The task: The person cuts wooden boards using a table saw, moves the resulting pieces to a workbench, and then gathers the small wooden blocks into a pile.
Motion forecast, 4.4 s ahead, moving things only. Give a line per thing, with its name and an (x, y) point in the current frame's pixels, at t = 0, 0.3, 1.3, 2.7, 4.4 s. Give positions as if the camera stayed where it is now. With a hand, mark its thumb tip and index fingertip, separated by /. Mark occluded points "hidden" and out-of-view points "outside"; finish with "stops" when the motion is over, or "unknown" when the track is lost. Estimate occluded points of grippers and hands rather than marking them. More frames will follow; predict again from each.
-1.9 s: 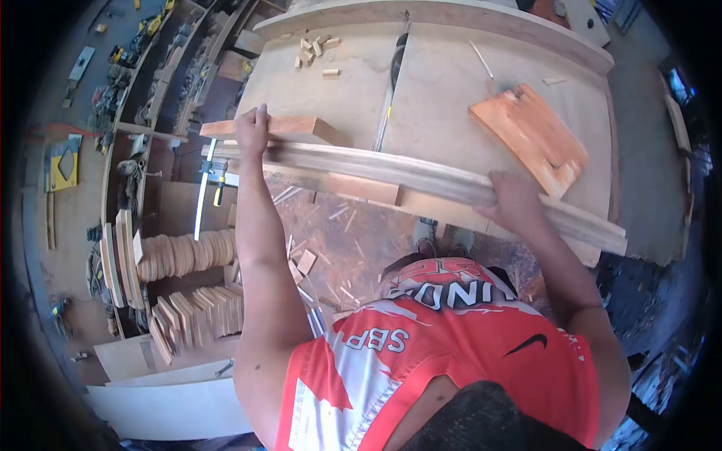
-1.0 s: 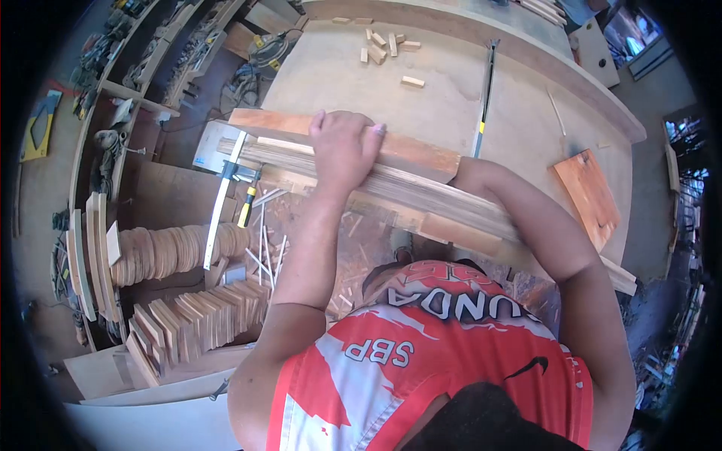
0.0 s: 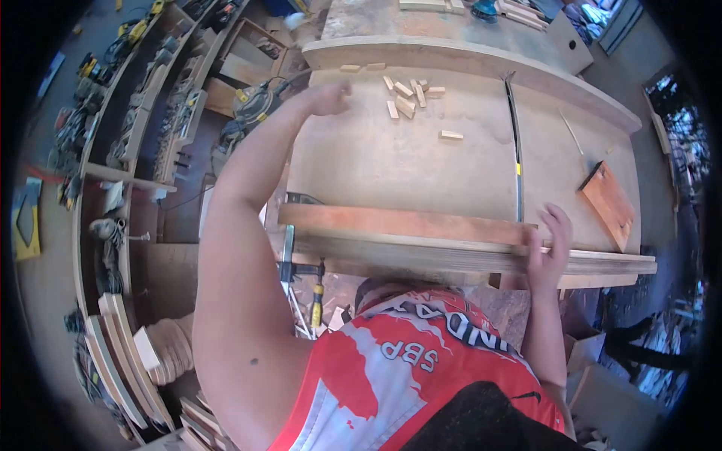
small wooden block: (351, 69) (352, 66) hidden (335, 127) (335, 127)
left hand: (343, 104)/(348, 91) (353, 87)/(350, 72) (373, 93)/(374, 82) (357, 90)/(363, 78) (358, 93)/(366, 79)
right hand: (535, 228)/(542, 211) (557, 248)/(569, 238) (560, 251)/(571, 242) (558, 249)/(565, 243) unknown

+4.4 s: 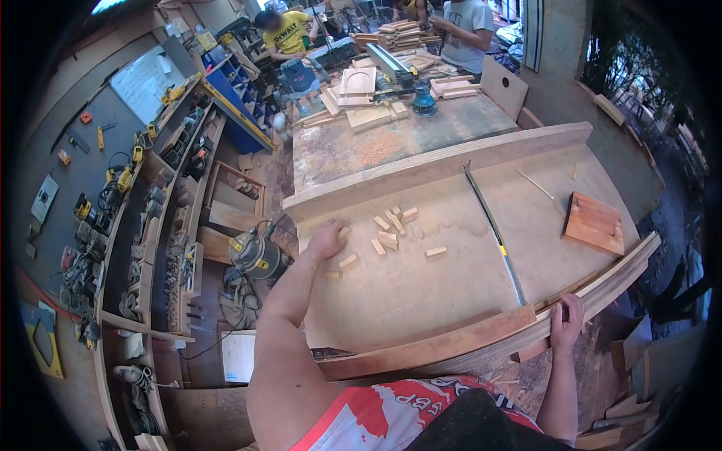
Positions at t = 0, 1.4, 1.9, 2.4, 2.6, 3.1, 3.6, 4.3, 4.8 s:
left hand: (343, 237)/(346, 222) (344, 241)/(345, 235) stops

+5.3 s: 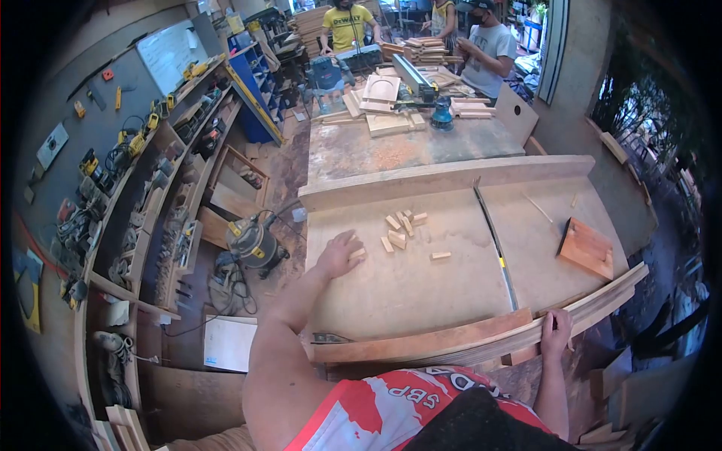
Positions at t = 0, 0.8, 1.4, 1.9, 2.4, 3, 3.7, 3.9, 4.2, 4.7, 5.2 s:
left hand: (361, 259)/(361, 242) (356, 249)/(350, 241) stops

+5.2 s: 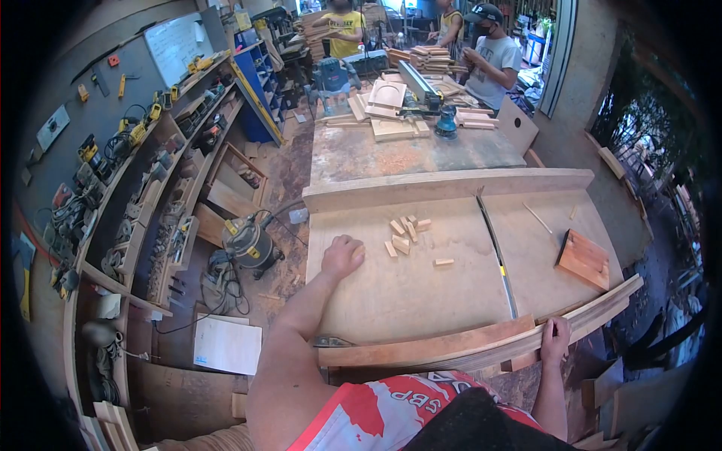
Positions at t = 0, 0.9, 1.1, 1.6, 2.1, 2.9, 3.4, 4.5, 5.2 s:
left hand: (361, 253)/(360, 243) (361, 252)/(360, 242) (361, 252)/(360, 243) (361, 252)/(360, 242) (361, 252)/(359, 241) (361, 253)/(358, 243) (342, 259)/(337, 230) (288, 403)/(288, 398) (272, 375)/(275, 375)
right hand: (550, 320)/(550, 320) (550, 320)/(550, 320) (551, 319)/(551, 320) (550, 319)/(551, 319) (550, 319)/(551, 319) (550, 320)/(550, 319) (549, 318)/(549, 317) (470, 318)/(477, 302) (323, 333)/(336, 337)

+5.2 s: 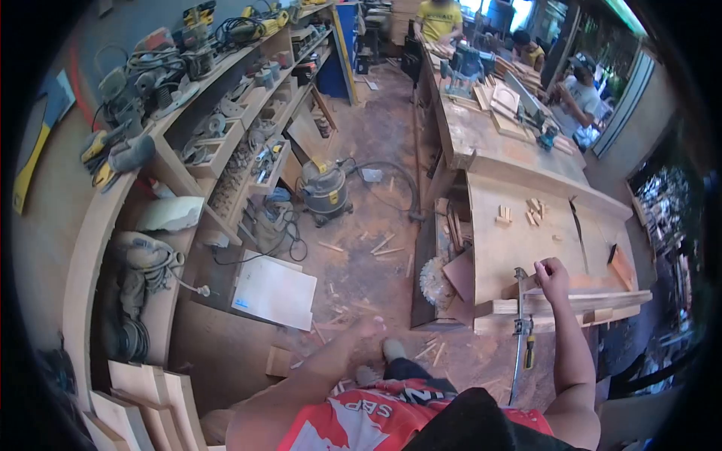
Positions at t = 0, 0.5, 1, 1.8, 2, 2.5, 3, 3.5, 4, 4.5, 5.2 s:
cluster of small wooden blocks: (535, 211) (535, 211) (535, 211) (535, 211) (535, 211) (518, 194) (512, 198) (519, 208) (517, 197) stops
left hand: (384, 325)/(381, 325) (340, 290)/(338, 290) (380, 215)/(385, 221) (378, 196)/(378, 198) (425, 164)/(428, 163) (506, 164)/(513, 157) (506, 165)/(511, 160) (505, 164)/(510, 161) (505, 163)/(509, 160) (505, 164)/(510, 161) (504, 158)/(506, 155)
right hand: (537, 262)/(541, 266) (538, 264)/(540, 267) (541, 272)/(546, 269) (524, 209)/(534, 214) (553, 223)/(562, 233) (516, 189)/(524, 186) (526, 193)/(530, 197) (507, 186)/(510, 185) (518, 212)/(523, 221) (496, 206)/(519, 207) (505, 212)/(521, 204)

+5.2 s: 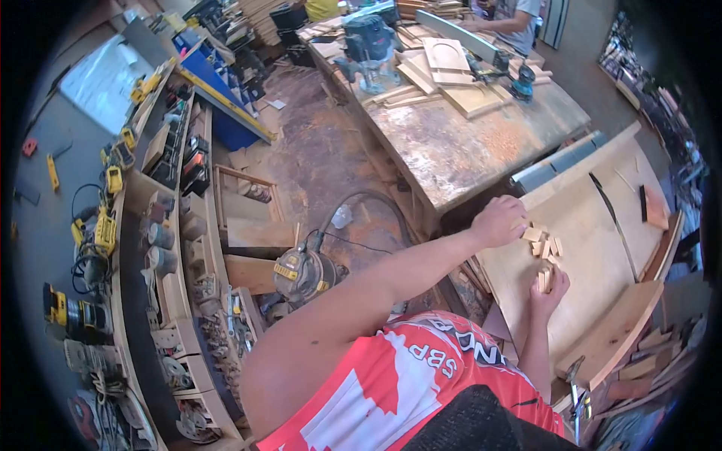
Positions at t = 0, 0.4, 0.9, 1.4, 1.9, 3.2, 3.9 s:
small wooden block: (541, 282) (529, 284) (530, 277) (532, 276) (532, 276) (528, 269) (537, 314)
small wooden block: hidden hidden (543, 291) hidden hidden (566, 315) hidden
right hand: (537, 279)/(555, 263) (523, 283)/(546, 271) (531, 290)/(553, 275) (542, 289)/(548, 270) (557, 300)/(568, 297) (531, 275)/(537, 270) (573, 285)/(587, 275)

